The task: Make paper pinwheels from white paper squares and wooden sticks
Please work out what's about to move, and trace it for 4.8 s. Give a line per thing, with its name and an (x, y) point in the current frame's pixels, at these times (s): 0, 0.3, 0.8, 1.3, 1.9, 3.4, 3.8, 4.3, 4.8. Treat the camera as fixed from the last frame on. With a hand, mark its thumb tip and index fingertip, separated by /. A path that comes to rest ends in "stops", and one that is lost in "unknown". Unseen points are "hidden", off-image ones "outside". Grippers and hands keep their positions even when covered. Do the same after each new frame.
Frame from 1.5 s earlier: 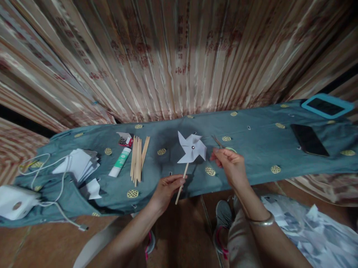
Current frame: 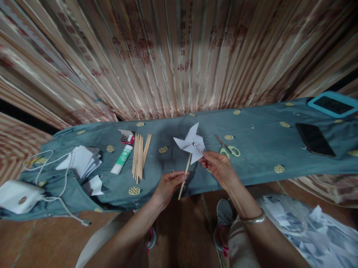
right hand: (203, 154)/(202, 157) (201, 155)/(199, 158) (197, 156)/(196, 162) (208, 146)/(206, 146) (203, 151)/(204, 151) (215, 145)/(215, 151) (211, 147)/(210, 148) (208, 149)/(208, 151) (204, 153)/(203, 154)

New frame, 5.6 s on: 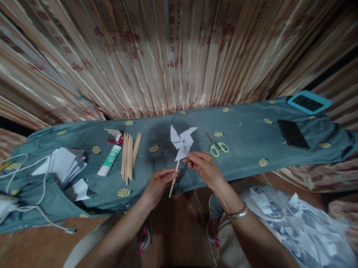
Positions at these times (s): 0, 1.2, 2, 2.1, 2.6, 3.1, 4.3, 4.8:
white paper pinwheel on a wooden stick: (182, 146) (183, 147) (182, 147) (182, 147) (181, 143) (193, 136) (241, 113) (239, 115)
left hand: (180, 174)/(178, 171) (180, 176)/(179, 173) (180, 175)/(180, 172) (180, 175)/(180, 172) (180, 172)/(180, 169) (185, 168)/(185, 165) (177, 167)/(179, 166) (175, 173)/(179, 174)
right hand: (187, 154)/(186, 158) (196, 148)/(197, 150) (189, 154)/(189, 157) (188, 154)/(188, 157) (178, 163)/(178, 165) (189, 156)/(189, 161) (244, 117)/(250, 120) (189, 158)/(188, 158)

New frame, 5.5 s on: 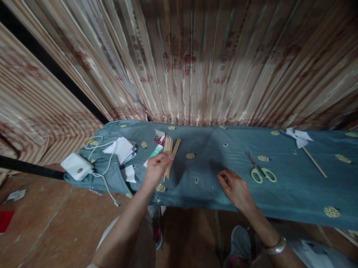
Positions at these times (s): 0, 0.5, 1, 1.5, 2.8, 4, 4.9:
white paper square: (120, 147) (122, 146) (120, 147) (203, 180) (207, 178) stops
left hand: (171, 155)/(171, 160) (134, 148)/(127, 145) (123, 143)/(123, 144) (207, 197)/(210, 197) (200, 184)/(202, 175) (198, 184)/(202, 180) (207, 207)/(210, 187)
right hand: (220, 176)/(218, 177) (220, 175)/(218, 178) (219, 175)/(218, 178) (235, 174)/(231, 172) (216, 177)/(212, 178) (213, 174)/(211, 176) (213, 174)/(211, 177)

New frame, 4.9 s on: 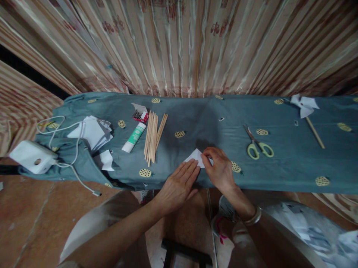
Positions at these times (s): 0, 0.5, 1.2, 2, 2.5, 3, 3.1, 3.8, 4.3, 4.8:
white paper square: (196, 159) (197, 157) (199, 159) (200, 160) (199, 157) (206, 164) (206, 166) (199, 162) stops
left hand: (197, 189)/(201, 169) (196, 188)/(201, 167) (187, 185)/(195, 169) (181, 187)/(185, 170) (198, 174)/(209, 166) (200, 174)/(203, 172) (200, 179)/(203, 174) (189, 176)/(198, 164) (189, 183)/(199, 169) (190, 184)/(198, 169)
right hand: (204, 154)/(202, 157) (202, 159)/(200, 152) (216, 164)/(211, 152) (213, 165)/(210, 160) (210, 175)/(204, 171) (223, 177)/(212, 168) (221, 176)/(211, 171) (206, 161)/(204, 162) (204, 159)/(203, 161) (204, 158)/(203, 161)

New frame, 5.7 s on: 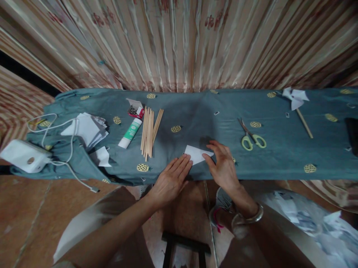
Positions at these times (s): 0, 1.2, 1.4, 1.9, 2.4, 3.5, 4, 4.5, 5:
white paper square: (196, 155) (196, 151) (200, 146) (204, 139) (205, 143) (191, 138) (185, 133) (187, 133) (188, 132)
green-handled scissors: (249, 136) (249, 136) (249, 136) (249, 136) (246, 136) (224, 143) (212, 163) stops
left hand: (187, 179)/(193, 163) (190, 154)/(189, 145) (200, 155)/(195, 156) (199, 144)/(197, 145) (200, 148)/(197, 150) (209, 141)/(205, 139) (201, 140)/(198, 134) (204, 142)/(200, 137) (206, 141)/(200, 138)
right hand: (205, 153)/(206, 147) (210, 157)/(204, 156) (216, 152)/(210, 149) (252, 144)/(253, 138) (248, 142)/(249, 137) (208, 151)/(210, 139) (206, 170)/(200, 165) stops

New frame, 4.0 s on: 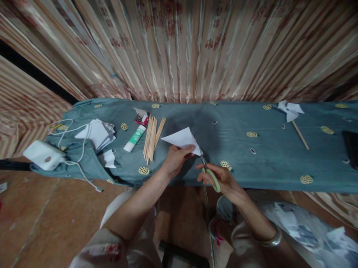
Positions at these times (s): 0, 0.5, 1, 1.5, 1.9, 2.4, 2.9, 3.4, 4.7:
white paper square: (183, 140) (185, 140) (186, 140) (189, 143) (195, 147) (200, 149) (188, 146) (196, 152) (202, 159)
green-handled scissors: (206, 168) (206, 168) (206, 167) (208, 168) (212, 170) (220, 166) (263, 154) (254, 152) (252, 152)
small white paper sliver: hidden hidden hidden hidden hidden hidden (253, 139) (292, 147) (292, 147)
left hand: (197, 147)/(195, 141) (200, 148)/(196, 144) (201, 148)/(197, 145) (203, 152)/(200, 144) (209, 157)/(206, 148) (215, 159)/(210, 153) (202, 154)/(196, 150) (208, 163)/(199, 162) (202, 155)/(205, 151)
right hand: (201, 175)/(196, 170) (201, 176)/(197, 170) (200, 175)/(197, 170) (202, 173)/(199, 170) (205, 175)/(203, 172) (214, 171)/(210, 172) (264, 161)/(272, 156) (255, 161)/(262, 150) (211, 157)/(208, 156)

